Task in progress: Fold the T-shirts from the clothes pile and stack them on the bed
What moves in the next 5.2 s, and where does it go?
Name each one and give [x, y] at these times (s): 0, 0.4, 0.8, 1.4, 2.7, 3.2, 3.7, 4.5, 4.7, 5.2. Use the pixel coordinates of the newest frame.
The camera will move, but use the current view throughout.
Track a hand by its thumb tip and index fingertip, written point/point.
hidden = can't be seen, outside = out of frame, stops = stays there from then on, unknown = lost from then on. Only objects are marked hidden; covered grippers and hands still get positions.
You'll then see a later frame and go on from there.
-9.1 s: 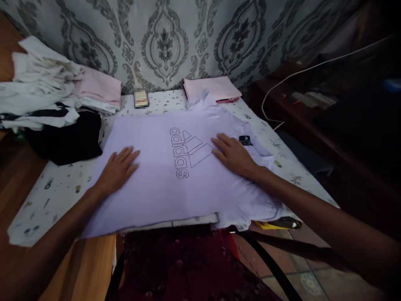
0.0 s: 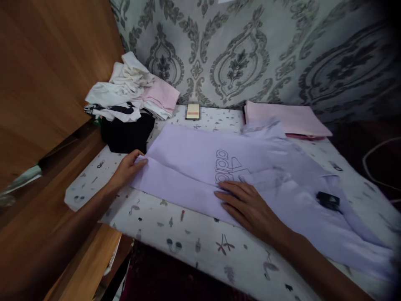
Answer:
lavender Adidas T-shirt: [229, 171] [229, 176] [226, 176] [219, 178] [238, 173] [239, 176] [224, 179] [225, 184] [225, 183] [221, 187]
left hand: [146, 160]/[143, 161] [149, 165]/[146, 157] [161, 183]/[167, 165] unknown
right hand: [224, 202]/[215, 195] [239, 200]/[226, 187] [252, 188]/[252, 171] [293, 130]/[290, 127] [321, 114]/[329, 115] [322, 190]/[311, 189] [317, 160]/[310, 156] [289, 162]/[288, 156] [293, 164]/[288, 157] [334, 168]/[318, 156]

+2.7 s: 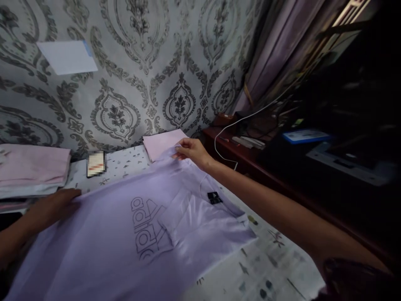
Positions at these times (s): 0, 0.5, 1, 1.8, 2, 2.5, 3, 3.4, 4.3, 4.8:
lavender Adidas T-shirt: [144, 230] [142, 238] [144, 237] [148, 238] [147, 238] [141, 254] [150, 245] [151, 254] [149, 237] [140, 250]
right hand: [173, 149]/[176, 149] [196, 210]/[195, 206] [192, 174]/[189, 171] [183, 180]/[183, 173] [186, 182]/[183, 175] [203, 173]/[193, 168] [206, 175]/[198, 170] [207, 175]/[198, 169] [167, 200]/[163, 191] [107, 232]/[104, 217]

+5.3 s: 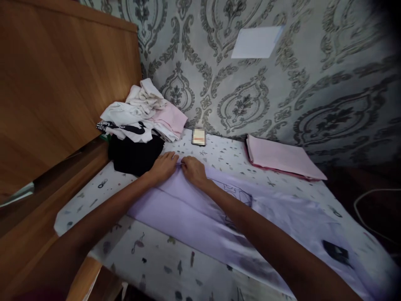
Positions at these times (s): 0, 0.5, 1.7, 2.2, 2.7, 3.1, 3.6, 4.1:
lavender Adidas T-shirt: [229, 216] [230, 218] [219, 213] [220, 209] [220, 214] [219, 209] [235, 222] [241, 218]
left hand: [173, 164]/[177, 158] [192, 182]/[191, 176] [181, 167]/[177, 157] [182, 166]/[177, 156] [191, 167]/[186, 155] [223, 187]/[223, 174] [249, 207]/[250, 195] [303, 253]/[309, 255]
right hand: [184, 164]/[181, 163] [185, 159]/[185, 161] [235, 194]/[237, 182] [259, 196]/[249, 193] [269, 193]/[261, 190] [296, 202]/[298, 194] outside/[386, 244] [375, 249]/[357, 244]

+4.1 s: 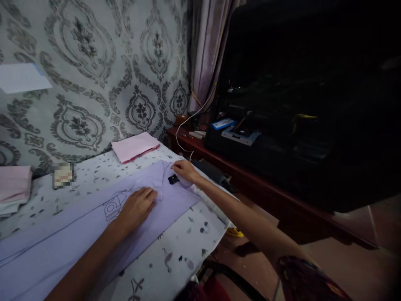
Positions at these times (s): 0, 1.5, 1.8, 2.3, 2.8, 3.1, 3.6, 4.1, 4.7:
lavender Adidas T-shirt: [116, 219] [116, 224] [112, 223] [125, 216] [133, 210] [133, 210] [133, 210] [135, 209] [140, 206]
left hand: [154, 200]/[158, 197] [28, 232]/[24, 230] [9, 234]/[20, 221] [95, 189]/[91, 188] [105, 196]/[110, 189] [97, 201]/[111, 192] [104, 182]/[104, 183] [114, 185]/[112, 186] [109, 211]/[107, 197]
right hand: [174, 167]/[171, 170] outside outside [91, 273]/[87, 263] [114, 242]/[116, 248] [116, 251]/[112, 246] [126, 246]/[115, 245] [130, 244]/[126, 236] [106, 200]/[103, 195]

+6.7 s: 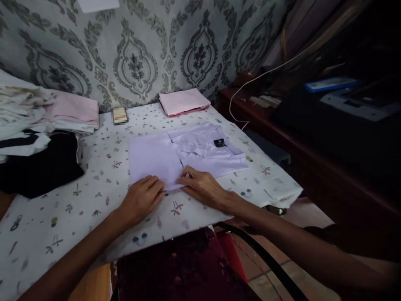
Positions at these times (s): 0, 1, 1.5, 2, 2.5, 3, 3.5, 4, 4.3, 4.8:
left hand: [165, 190]/[162, 192] [145, 198]/[152, 199] [173, 177]/[175, 173] [172, 184]/[184, 175] [173, 186]/[186, 178] [182, 183]/[181, 164] [166, 192]/[163, 172] [133, 136]/[134, 133] [137, 134]/[139, 134] [129, 151]/[131, 150]
right hand: [183, 188]/[176, 184] [195, 186]/[184, 188] [174, 148]/[179, 155] [169, 135]/[171, 136] [166, 131]/[167, 132] [163, 132]/[160, 129] [142, 149]/[142, 141] [140, 146]/[143, 138] stops

